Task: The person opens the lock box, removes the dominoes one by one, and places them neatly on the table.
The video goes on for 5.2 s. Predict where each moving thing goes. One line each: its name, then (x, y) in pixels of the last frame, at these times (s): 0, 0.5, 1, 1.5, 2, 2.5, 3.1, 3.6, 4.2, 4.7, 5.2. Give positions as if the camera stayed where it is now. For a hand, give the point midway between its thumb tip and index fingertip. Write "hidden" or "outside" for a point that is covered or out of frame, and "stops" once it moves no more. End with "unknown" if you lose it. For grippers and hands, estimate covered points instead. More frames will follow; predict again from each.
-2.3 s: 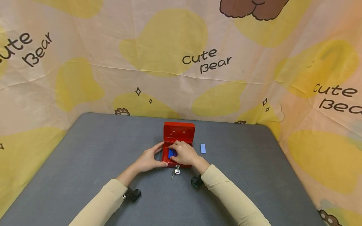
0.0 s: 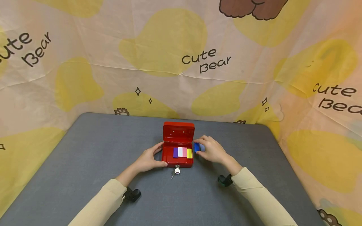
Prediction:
dark blue domino: (197, 148) (202, 147) (205, 147) stops
right hand: (193, 147) (198, 147) (202, 147) (204, 147) (204, 149) (204, 149) (204, 148) (203, 145) (196, 145) (188, 146) (179, 148)

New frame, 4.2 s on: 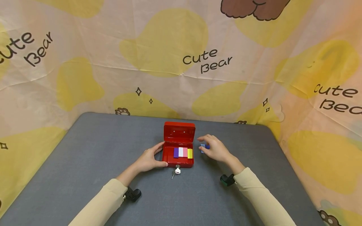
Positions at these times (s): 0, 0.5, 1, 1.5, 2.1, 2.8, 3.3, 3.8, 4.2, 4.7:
right hand: (196, 145) (189, 146) (180, 148) (174, 151) (172, 152) stops

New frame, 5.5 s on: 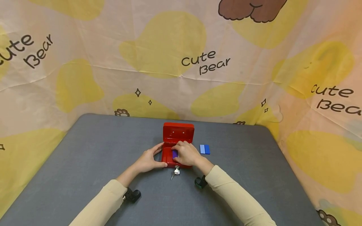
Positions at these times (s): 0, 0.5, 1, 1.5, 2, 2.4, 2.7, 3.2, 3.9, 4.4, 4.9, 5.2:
purple domino: (175, 154) (176, 152) (179, 152) (186, 150) (194, 147) (202, 146) (206, 147) (211, 148) (213, 149) hidden hidden hidden
right hand: (170, 155) (172, 154) (175, 153) (182, 151) (190, 148) (198, 147) (202, 146) (207, 147) (209, 149) unknown

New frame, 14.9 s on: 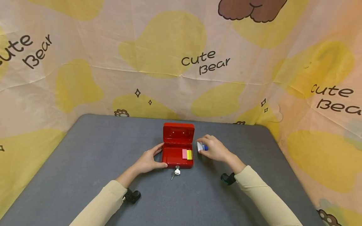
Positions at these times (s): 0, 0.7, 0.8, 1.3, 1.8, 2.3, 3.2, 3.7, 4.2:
white domino: (200, 147) (209, 146) (211, 147) (216, 148) stops
right hand: (197, 147) (205, 146) (207, 147) (212, 148) stops

